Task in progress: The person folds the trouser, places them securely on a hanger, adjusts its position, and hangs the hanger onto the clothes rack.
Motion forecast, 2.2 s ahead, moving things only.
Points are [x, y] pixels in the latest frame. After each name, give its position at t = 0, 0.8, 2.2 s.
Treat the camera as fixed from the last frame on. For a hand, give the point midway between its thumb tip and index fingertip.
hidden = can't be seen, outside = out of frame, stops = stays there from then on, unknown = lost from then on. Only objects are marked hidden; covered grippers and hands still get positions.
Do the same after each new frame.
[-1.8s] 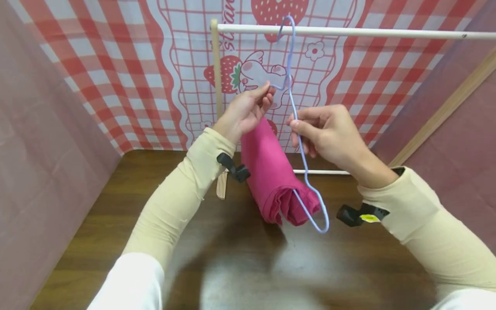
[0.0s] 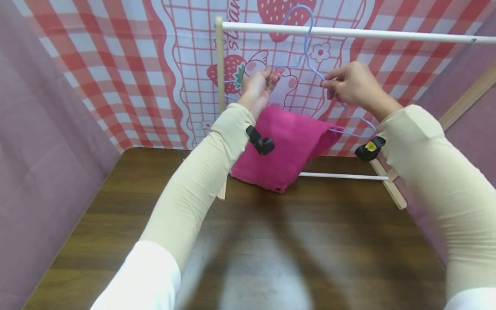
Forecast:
lavender wire hanger: [310, 65] [306, 80] [307, 82]
left hand: [277, 68] [278, 80] [269, 83]
right hand: [326, 82] [320, 100] [326, 98]

